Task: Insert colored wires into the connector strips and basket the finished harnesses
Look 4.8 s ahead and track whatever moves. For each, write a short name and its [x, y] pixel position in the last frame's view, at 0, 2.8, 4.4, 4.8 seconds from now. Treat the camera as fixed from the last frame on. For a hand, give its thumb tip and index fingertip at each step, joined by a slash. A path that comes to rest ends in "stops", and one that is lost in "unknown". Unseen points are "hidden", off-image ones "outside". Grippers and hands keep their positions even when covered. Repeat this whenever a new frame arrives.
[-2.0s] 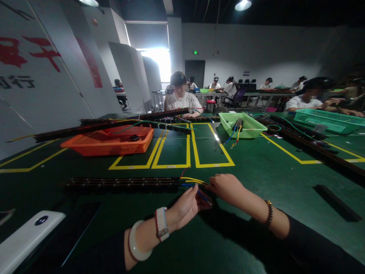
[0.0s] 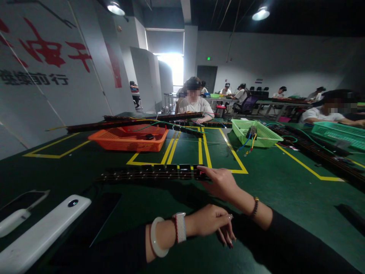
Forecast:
black connector strip with colored wires: [157, 174] [249, 128] stops
black connector strip with colored wires and white zip tie: [181, 129] [181, 129] [180, 129] [177, 98]
left hand: [236, 215]/[232, 237] [236, 212]/[232, 229] unknown
right hand: [202, 180]/[198, 168] [266, 118]/[268, 119] [157, 125]/[158, 120] [175, 102]/[180, 98]

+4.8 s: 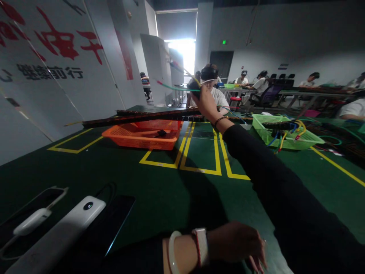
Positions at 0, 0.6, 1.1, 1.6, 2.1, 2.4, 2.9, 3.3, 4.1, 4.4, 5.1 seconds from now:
black connector strip with colored wires and white zip tie: [195, 90] [339, 165] hidden hidden hidden [234, 213] [190, 192] [187, 193] [182, 192] [181, 189] [178, 191]
left hand: [269, 245]/[262, 265] [264, 197]/[292, 203] [244, 177]/[275, 182] [248, 198]/[258, 196] [218, 190]/[222, 182] [202, 183]/[207, 174] [178, 174]/[181, 169] [170, 187]/[168, 185] [256, 224]/[264, 233] [252, 223]/[260, 232] [252, 220]/[268, 235]
right hand: [193, 94]/[197, 90] outside/[311, 93] outside outside/[354, 253] [331, 247]/[274, 191] [300, 201]/[267, 178] [247, 216]/[232, 182] [239, 204]/[230, 192] [228, 196]/[227, 200] [229, 198]/[226, 197] [228, 205]/[230, 207]

